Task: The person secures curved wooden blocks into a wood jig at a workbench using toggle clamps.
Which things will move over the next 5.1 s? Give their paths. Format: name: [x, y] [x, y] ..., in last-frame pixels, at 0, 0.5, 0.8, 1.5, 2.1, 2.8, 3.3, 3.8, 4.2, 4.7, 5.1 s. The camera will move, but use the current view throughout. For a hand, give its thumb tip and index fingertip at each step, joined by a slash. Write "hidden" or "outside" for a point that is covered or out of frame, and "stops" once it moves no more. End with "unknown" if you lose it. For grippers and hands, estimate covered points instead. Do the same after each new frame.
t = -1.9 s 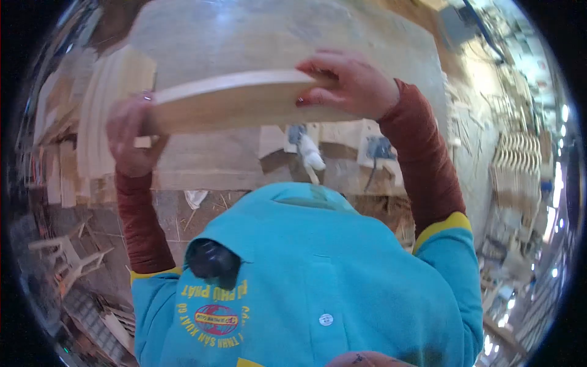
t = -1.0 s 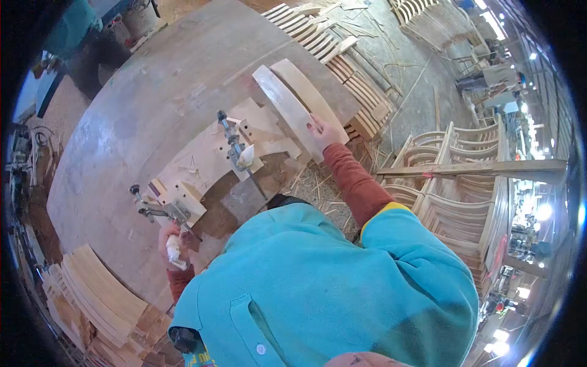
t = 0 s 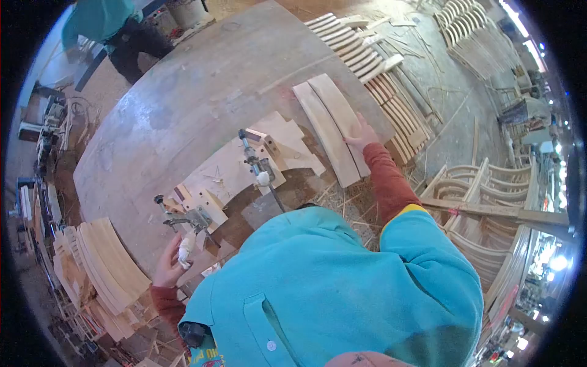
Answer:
curved wooden block: [342, 119] [154, 88] [135, 127] [215, 154] [204, 167] [203, 167] [208, 160] [212, 159] [215, 162] [209, 152] [190, 95]
wooden jig with toggle clamps: [237, 172] [237, 172] [237, 172] [229, 182] [225, 188] [240, 183] [241, 178] [236, 178] [238, 185] [233, 172] [215, 109]
left hand: [185, 258]/[178, 236] [175, 161]/[174, 132] [90, 135]/[97, 113] [195, 152]/[202, 146] [193, 165]/[201, 159] [192, 164]/[201, 158] [161, 157]/[166, 151] [211, 249]/[206, 234] [207, 226]/[205, 225] [210, 211]/[204, 213] [222, 126]/[218, 125]
right hand: [348, 136]/[361, 112] [221, 134]/[220, 79] [202, 150]/[205, 98] [249, 164]/[253, 159] [250, 166]/[256, 163] [262, 193]/[267, 186] [264, 189]/[272, 165] [264, 192]/[267, 167] [264, 192]/[265, 165] [255, 164]/[256, 141] [255, 73]/[250, 65]

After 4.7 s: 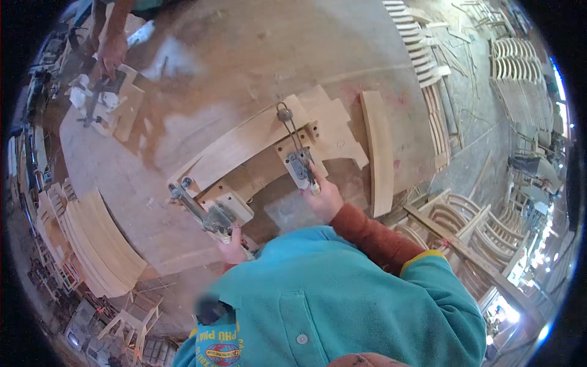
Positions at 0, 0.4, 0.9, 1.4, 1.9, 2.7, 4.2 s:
curved wooden block: [240, 145] [229, 63] outside [258, 2] stops
wooden jig with toggle clamps: [261, 167] [253, 83] [305, 25] [286, 25] stops
wooden jig with red-and-black clamp handle: [108, 101] [108, 101] [108, 101] [108, 101] [96, 96] [173, 204] [252, 202]
curved wooden block: hidden hidden [83, 117] [83, 117] [83, 117] [158, 191] [197, 129]
left hand: [235, 225]/[225, 221] [274, 129]/[264, 120] [218, 123]/[214, 111] [122, 111]/[106, 104] [119, 49]/[106, 50] [208, 279]/[187, 283] [153, 219]/[132, 204]
right hand: [304, 188]/[311, 158] [327, 59]/[323, 45] [375, 12]/[379, 2] [400, 110]/[421, 87] [440, 183]/[459, 166] [179, 213]/[157, 180] [297, 268]/[294, 258]

